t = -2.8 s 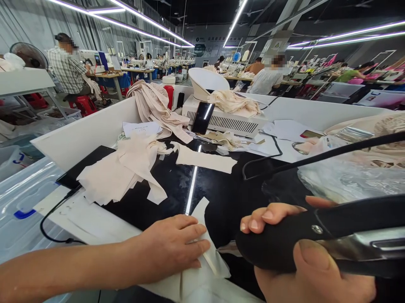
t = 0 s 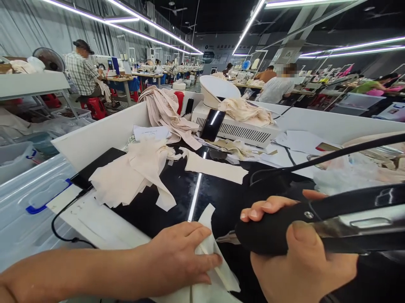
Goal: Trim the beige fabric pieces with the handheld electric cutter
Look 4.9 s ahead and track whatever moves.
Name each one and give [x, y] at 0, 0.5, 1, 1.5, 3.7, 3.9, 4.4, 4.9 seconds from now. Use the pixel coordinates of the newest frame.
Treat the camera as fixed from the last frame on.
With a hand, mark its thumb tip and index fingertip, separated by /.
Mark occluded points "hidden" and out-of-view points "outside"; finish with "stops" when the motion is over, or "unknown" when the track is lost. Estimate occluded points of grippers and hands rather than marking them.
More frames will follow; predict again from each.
black handheld electric cutter: [332, 223] [327, 228] [331, 228] [298, 208] outside stops
beige fabric piece: [209, 257] [205, 273] [201, 265] [198, 260] [218, 184] [211, 174] [217, 169] [215, 168]
left hand: [212, 283]/[216, 256] [211, 251]/[208, 247] [197, 234]/[200, 239] [198, 233]/[201, 242] unknown
right hand: [272, 204]/[299, 193] [271, 212]/[294, 198] [272, 212]/[295, 199] [259, 197]/[283, 188] [199, 169]/[198, 176] [208, 165]/[208, 171] [230, 159]/[231, 159] [226, 153]/[231, 155]

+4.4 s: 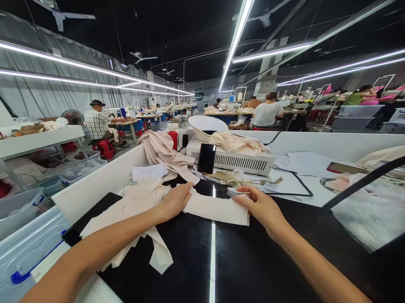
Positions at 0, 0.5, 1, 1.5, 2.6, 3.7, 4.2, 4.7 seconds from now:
beige fabric piece: [215, 209] [215, 207] [206, 204] [212, 209] stops
beige fabric piece: [146, 202] [146, 202] [148, 217] [150, 210] [177, 239] [181, 280] [198, 291] [192, 260]
left hand: [189, 195]/[194, 185] [188, 196]/[195, 190] [155, 194]/[154, 199] [143, 204]/[133, 208] [184, 216]/[173, 209] [200, 232]/[197, 217] [193, 268]/[197, 259] [183, 229]/[180, 240]
right hand: [231, 194]/[233, 193] [227, 186]/[233, 188] [217, 205]/[215, 203] [200, 225]/[199, 228] [185, 235]/[198, 251] unknown

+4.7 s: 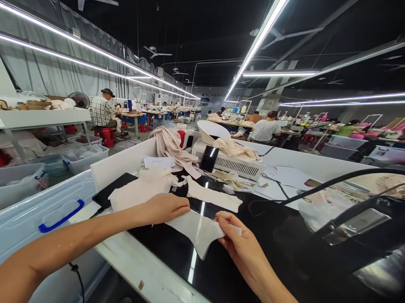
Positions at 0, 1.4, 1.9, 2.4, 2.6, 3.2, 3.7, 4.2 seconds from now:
black handheld electric cutter: [361, 236] [361, 236] [361, 236] [341, 224] [329, 218] [295, 219] [295, 225] [295, 221]
beige fabric piece: [197, 227] [196, 250] [205, 263] [213, 286] [213, 288] [211, 282] stops
left hand: [188, 210]/[184, 217] [191, 264]/[175, 258] [202, 276]/[198, 265] outside/[220, 298] outside/[229, 297] [234, 298]/[231, 291] [235, 298]/[233, 292] [234, 298]/[226, 295]

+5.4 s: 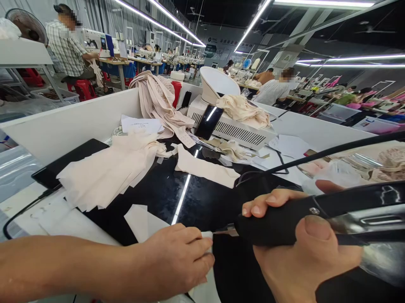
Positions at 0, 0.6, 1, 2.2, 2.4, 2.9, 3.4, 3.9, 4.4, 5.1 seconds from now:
black handheld electric cutter: [329, 217] [332, 219] [325, 218] [322, 218] [316, 216] [318, 216] [321, 211] outside outside outside
beige fabric piece: [187, 248] [186, 247] [186, 247] [185, 246] [185, 247] [185, 246] [182, 241] [168, 217] [162, 214] [161, 211]
left hand: [211, 270]/[205, 254] [210, 269]/[203, 254] [208, 268]/[204, 255] [204, 265]/[205, 250] [208, 267]/[207, 251] [210, 261]/[205, 250] [204, 251]/[200, 244] [215, 274]/[210, 266] [211, 291]/[207, 262] [202, 284]/[207, 253]
right hand: [282, 199]/[302, 182] [288, 199]/[308, 186] [280, 197]/[306, 184] [275, 198]/[301, 182] [269, 199]/[293, 183] [271, 199]/[292, 182] [261, 193]/[298, 181] [331, 256]/[390, 238] [346, 267]/[382, 241] [348, 261]/[375, 236]

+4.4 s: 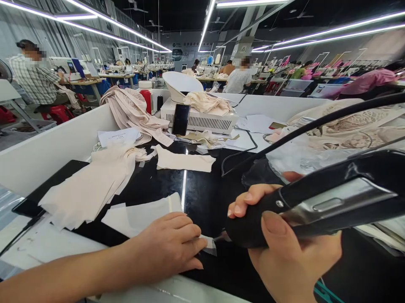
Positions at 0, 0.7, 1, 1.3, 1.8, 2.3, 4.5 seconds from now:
beige fabric piece: [155, 214] [154, 211] [155, 211] [154, 212] [155, 211] [156, 210] [171, 208]
left hand: [209, 269]/[202, 244] [202, 267]/[201, 237] [200, 265]/[200, 236] [201, 266]/[199, 239] [200, 264]/[199, 239] [201, 258]/[199, 238] [197, 235]/[194, 244]
right hand: [257, 199]/[286, 176] [259, 195]/[284, 175] [256, 197]/[282, 176] [262, 192]/[291, 174] [254, 191]/[279, 175] [255, 197]/[282, 180] unknown

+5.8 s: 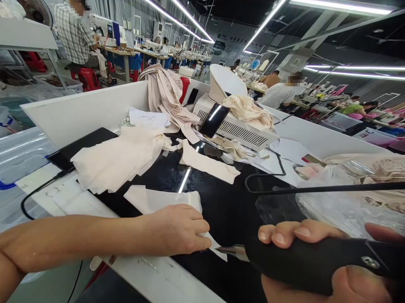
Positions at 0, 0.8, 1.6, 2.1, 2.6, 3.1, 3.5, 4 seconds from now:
black handheld electric cutter: [339, 263] hidden [389, 241] [344, 222] [319, 207] [306, 202] [299, 210] [309, 219]
beige fabric piece: [177, 202] [177, 202] [188, 218] [175, 228] [171, 225] stops
left hand: [198, 235]/[195, 243] [196, 234]/[194, 243] [181, 215]/[178, 219] [198, 230]/[209, 216] [189, 231]/[197, 216] [189, 231]/[196, 216] [191, 230]/[199, 218] [190, 228]/[202, 219]

